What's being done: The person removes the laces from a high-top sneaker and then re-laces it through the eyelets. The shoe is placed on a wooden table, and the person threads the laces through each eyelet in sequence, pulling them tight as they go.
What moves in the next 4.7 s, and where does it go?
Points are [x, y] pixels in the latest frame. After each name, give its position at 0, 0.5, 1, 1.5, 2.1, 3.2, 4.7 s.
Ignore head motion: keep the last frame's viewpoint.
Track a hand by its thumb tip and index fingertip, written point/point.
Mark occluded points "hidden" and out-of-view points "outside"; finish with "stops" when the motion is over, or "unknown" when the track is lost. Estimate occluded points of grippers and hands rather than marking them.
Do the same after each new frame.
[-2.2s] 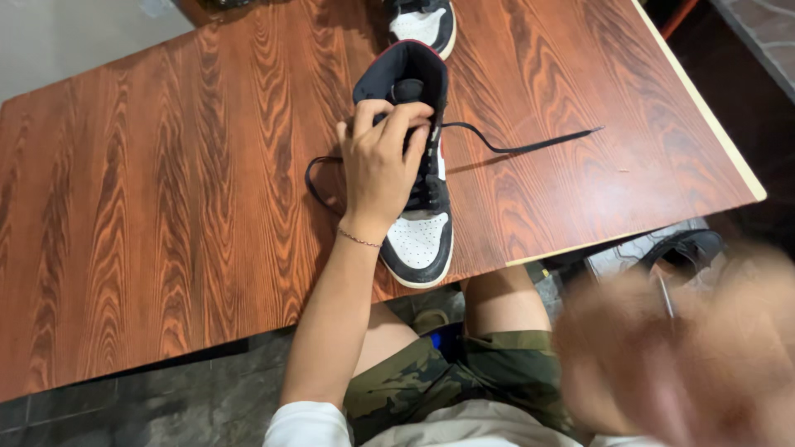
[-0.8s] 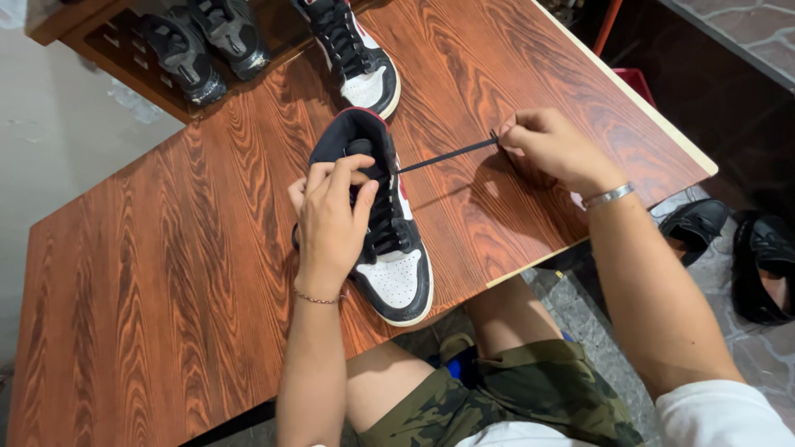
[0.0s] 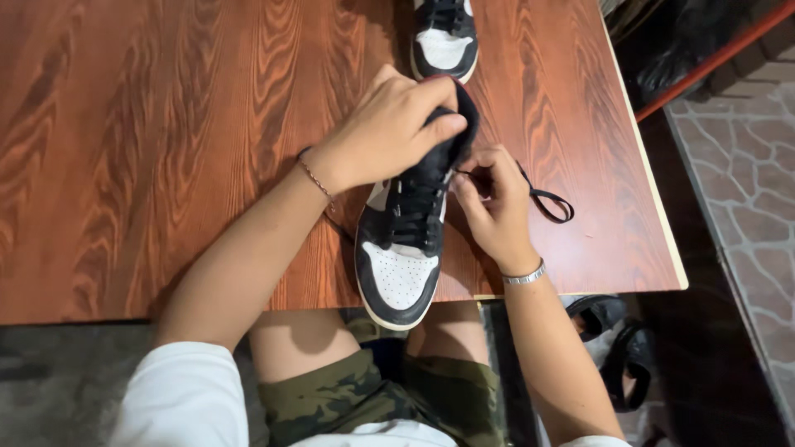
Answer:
black and white high-top sneaker: [414, 209] [421, 210] [439, 216] [439, 214] [426, 207] [421, 205] [417, 206]
black shoelace: [417, 205] [406, 199] [403, 200] [415, 201] [435, 207] stops
left hand: [462, 119]/[449, 112] [388, 139]/[377, 140] [397, 190]/[394, 177] [402, 181]/[401, 177] [418, 184]/[418, 181] stops
right hand: [460, 176]/[468, 168] [449, 176]/[455, 164] [418, 179]/[416, 169] [504, 161]/[500, 148] [473, 187]/[481, 179] [447, 197]/[458, 198] [472, 194]/[478, 182]

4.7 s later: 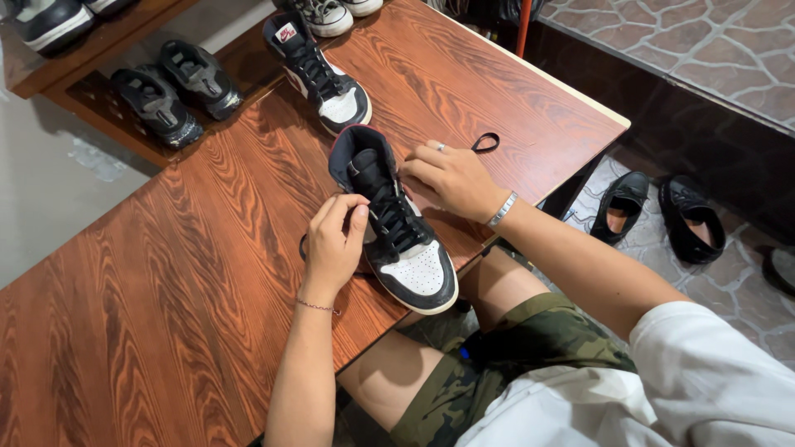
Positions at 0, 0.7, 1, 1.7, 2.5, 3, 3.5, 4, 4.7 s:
black shoelace: [391, 215] [393, 216] [392, 217] [415, 216] [413, 209] [404, 222] [389, 234] stops
left hand: [363, 205]/[363, 202] [362, 206]/[360, 204] [363, 209]/[359, 207] [380, 205]/[372, 207] [400, 329]/[393, 318] [433, 372]/[433, 353] [394, 354]/[386, 335] [399, 308]/[385, 295] [360, 181]/[343, 185]
right hand: [408, 184]/[405, 173] [416, 178]/[421, 192] [469, 217]/[472, 226] [568, 223]/[555, 228] [554, 293]/[545, 287] [516, 327]/[499, 315] [505, 284]/[493, 278] [460, 329]/[445, 296] [458, 320]/[444, 290]

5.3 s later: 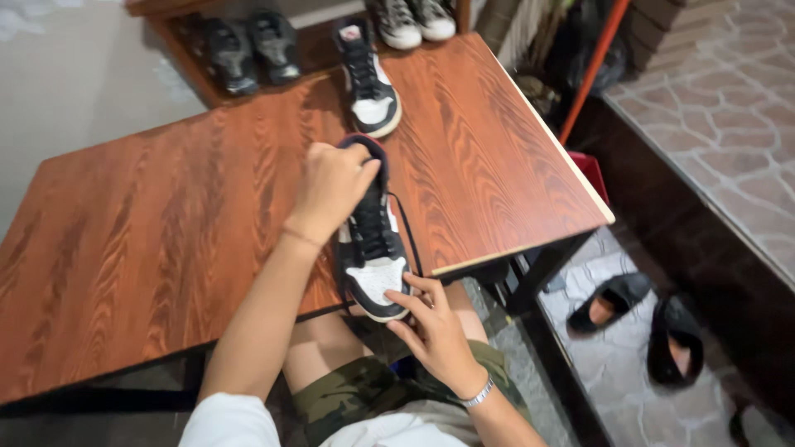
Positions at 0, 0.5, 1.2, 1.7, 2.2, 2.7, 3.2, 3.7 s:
black and white high-top sneaker: [371, 233] [364, 232] [364, 232] [364, 232] [359, 221] [362, 217] [317, 161] [322, 170]
black shoelace: [371, 227] [371, 227] [368, 223] [355, 228] [363, 216] stops
left hand: [375, 164]/[366, 162] [328, 209]/[319, 192] [336, 265]/[333, 262] [356, 270]/[355, 263] [339, 309]/[343, 287] [333, 311]/[341, 296] [319, 281]/[302, 247] [292, 285]/[283, 256]
right hand: [390, 323]/[388, 293] [416, 251]/[420, 235] [415, 254]/[417, 254] [363, 243]/[368, 239] [349, 303]/[378, 263] [347, 294]/[354, 256] [312, 229]/[316, 191] [314, 238]/[319, 199]

